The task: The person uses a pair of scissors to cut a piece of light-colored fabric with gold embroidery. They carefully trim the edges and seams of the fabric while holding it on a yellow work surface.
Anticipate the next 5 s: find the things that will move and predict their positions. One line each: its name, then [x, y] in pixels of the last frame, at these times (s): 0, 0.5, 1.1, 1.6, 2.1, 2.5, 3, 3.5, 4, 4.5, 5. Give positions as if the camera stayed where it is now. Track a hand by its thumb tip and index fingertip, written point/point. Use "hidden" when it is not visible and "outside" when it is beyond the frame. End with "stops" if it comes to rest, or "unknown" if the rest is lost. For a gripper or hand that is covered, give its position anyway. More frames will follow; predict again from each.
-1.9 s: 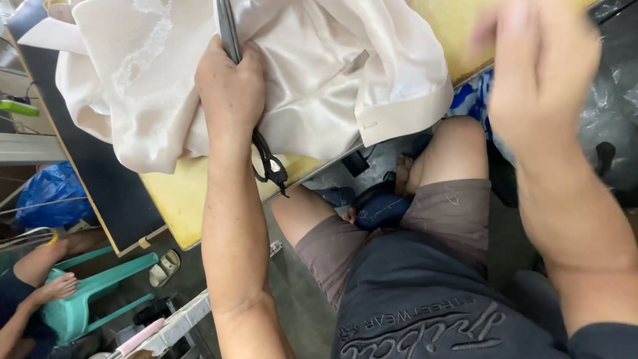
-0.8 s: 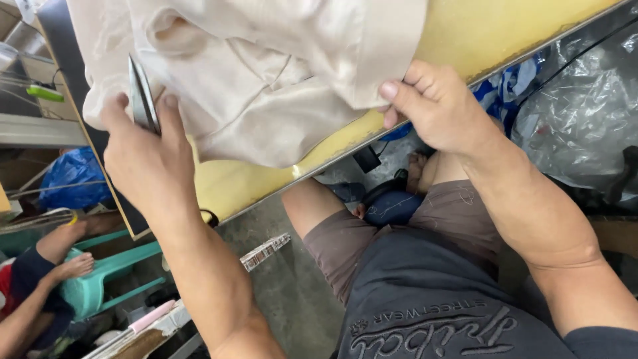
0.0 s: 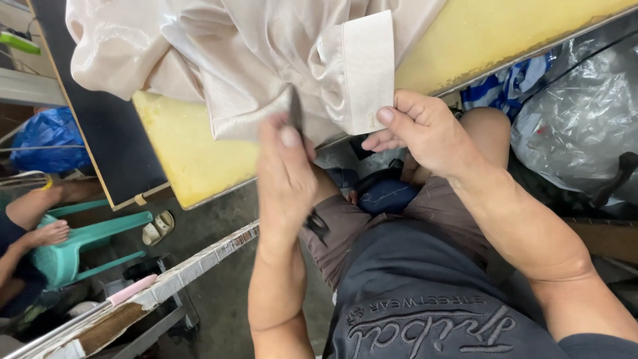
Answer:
black-handled metal scissors: [302, 160] [358, 227] [359, 230] [359, 230] [359, 235] [361, 230] [361, 230] [355, 214] [334, 171] [331, 162] [345, 205]
cream satin shirt with gold embroidery: [259, 50] [258, 75] [260, 84] [258, 88] [260, 88] [259, 90] [258, 88] [259, 84] [267, 63] [264, 63] [256, 67]
left hand: [298, 127]/[297, 113] [350, 180]/[370, 204] [351, 187]/[372, 208] [352, 188]/[373, 209] [353, 185]/[373, 204] [367, 196]/[374, 210] [367, 195]/[374, 213] [364, 193]/[355, 192] [348, 159]/[355, 140] [353, 137]/[353, 139] [332, 168]/[351, 181]
right hand: [379, 111]/[370, 119] [374, 133]/[365, 138] [370, 141]/[361, 143] [370, 146]/[360, 148] [369, 151]/[359, 150] [369, 158]/[358, 153] [370, 160]/[359, 157] [375, 145]/[364, 149] [383, 152]/[389, 124] [373, 141]/[367, 138] [371, 121]/[366, 125]

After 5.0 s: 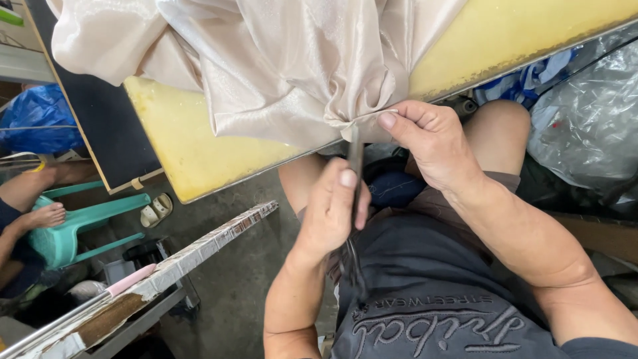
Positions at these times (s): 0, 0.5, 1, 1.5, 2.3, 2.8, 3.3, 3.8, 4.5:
black-handled metal scissors: [355, 209] [361, 224] [369, 223] [370, 215] [368, 207] [341, 180] [349, 161] [340, 176] [84, 272]
cream satin shirt with gold embroidery: [259, 55] [260, 62] [260, 63] [261, 64] [268, 63] [266, 66] [263, 65] [267, 52] [248, 14]
left hand: [342, 170]/[362, 183] [358, 176]/[378, 199] [361, 171]/[381, 190] [376, 184]/[382, 194] [379, 183]/[373, 183] [365, 149]/[363, 151] [372, 134]/[359, 152] [363, 146]/[353, 161] [21, 246]/[30, 254]
right hand: [384, 117]/[379, 121] [384, 127]/[375, 131] [383, 129]/[375, 138] [380, 137]/[375, 147] [387, 129]/[378, 137] [386, 150]/[378, 143] [387, 140]/[381, 145] [372, 154]/[368, 158] [422, 31]/[413, 16]

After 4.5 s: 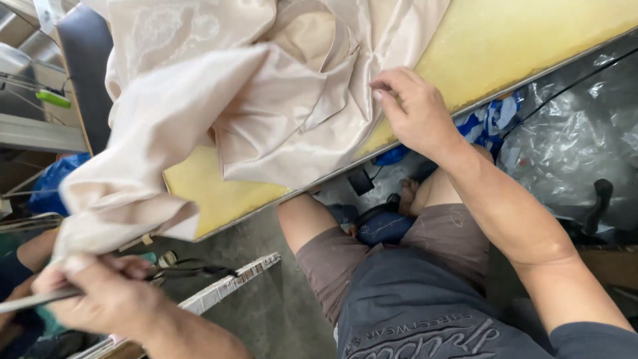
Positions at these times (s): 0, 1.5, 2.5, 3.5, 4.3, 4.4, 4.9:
black-handled metal scissors: [115, 284] [248, 225] [179, 202] [212, 168] [226, 211] [222, 196] [191, 164]
cream satin shirt with gold embroidery: [254, 90] [287, 113] [284, 130] [240, 121] [285, 108] [277, 103] [319, 89]
left hand: [73, 259]/[77, 266] [255, 193]/[251, 202] [176, 159]/[165, 136] [185, 124]/[175, 102] [233, 174]/[205, 154] [227, 160]/[187, 142] [185, 131]/[188, 142]
right hand: [377, 95]/[370, 86] [356, 149]/[353, 131] [428, 65]/[410, 53] [283, 57]/[277, 59] unknown

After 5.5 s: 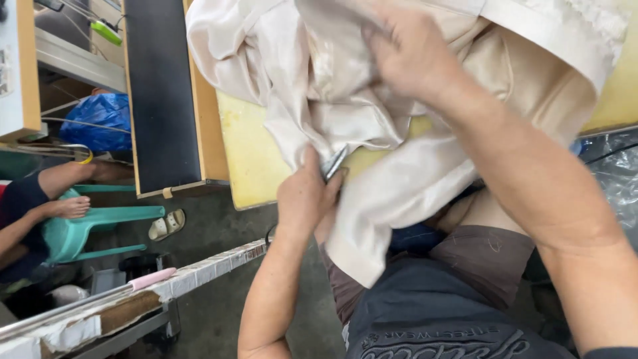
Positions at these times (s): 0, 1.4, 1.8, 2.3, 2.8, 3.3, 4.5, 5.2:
black-handled metal scissors: [314, 189] [391, 240] [448, 150] [430, 202] [413, 252] [414, 251] [421, 251] [408, 253]
cream satin shirt with gold embroidery: [389, 105] [400, 73] [377, 96] [350, 105] [364, 109] [356, 112] [354, 122] [357, 120]
left hand: [343, 174]/[316, 155] [416, 218]/[417, 193] [463, 148]/[445, 149] [434, 196]/[433, 166] [410, 216]/[429, 241] [415, 219]/[432, 245] [420, 217]/[434, 247] [402, 215]/[421, 239]
right hand: [370, 47]/[372, 53] [532, 95]/[519, 63] [483, 189]/[468, 160] [466, 169]/[453, 160] [463, 165]/[451, 158] [459, 168]/[449, 165] [449, 175]/[436, 176] [441, 171]/[431, 175]

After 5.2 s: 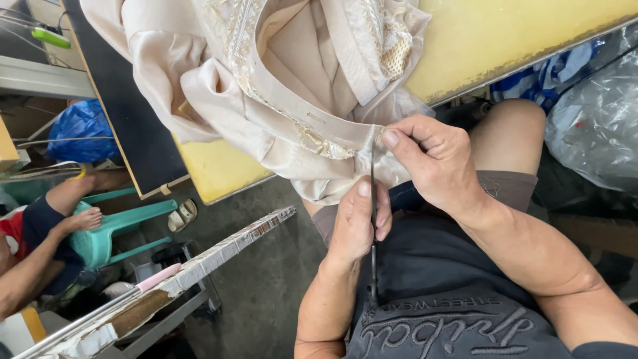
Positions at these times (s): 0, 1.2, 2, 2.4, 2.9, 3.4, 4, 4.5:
black-handled metal scissors: [374, 221] [371, 221] [365, 215] [339, 164] [350, 188] [372, 205] [374, 234] [374, 236]
cream satin shirt with gold embroidery: [274, 90] [273, 96] [275, 98] [268, 79] [271, 71] [281, 73] stops
left hand: [361, 182]/[388, 204] [376, 190]/[381, 205] [373, 182]/[381, 201] [352, 162]/[347, 115] [367, 158]/[372, 149] [375, 204]/[372, 180] [373, 191]/[390, 214] [375, 184]/[391, 205]
right hand: [386, 128]/[376, 135] [377, 143]/[367, 150] [378, 140]/[369, 143] [395, 135]/[390, 129] [404, 162]/[396, 97] [401, 137]/[394, 140] [406, 146]/[401, 145] [402, 147]/[400, 152]

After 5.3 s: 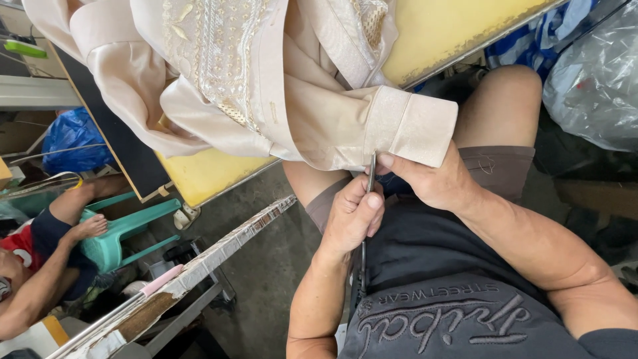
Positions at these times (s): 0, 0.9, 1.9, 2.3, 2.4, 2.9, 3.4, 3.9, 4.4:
black-handled metal scissors: [367, 229] [356, 214] [353, 162] [354, 157] [354, 156] [323, 167] [343, 194] [379, 227] [380, 235]
cream satin shirt with gold embroidery: [239, 80] [239, 79] [233, 64] [234, 70] [232, 70] [229, 74] [233, 79] [261, 100] [258, 124]
left hand: [374, 193]/[380, 205] [380, 185]/[371, 186] [361, 112]/[368, 151] [369, 111]/[368, 129] [365, 112]/[363, 128] [330, 123]/[322, 115] [319, 161]/[349, 149] [371, 181]/[394, 209] [363, 192]/[389, 205]
right hand: [382, 145]/[380, 147] [380, 146]/[378, 148] [393, 124]/[386, 123] [394, 133]/[383, 117] [398, 129]/[385, 116] [399, 209]/[386, 186] [387, 114]/[377, 106] [414, 132]/[404, 127] [377, 148]/[368, 153]

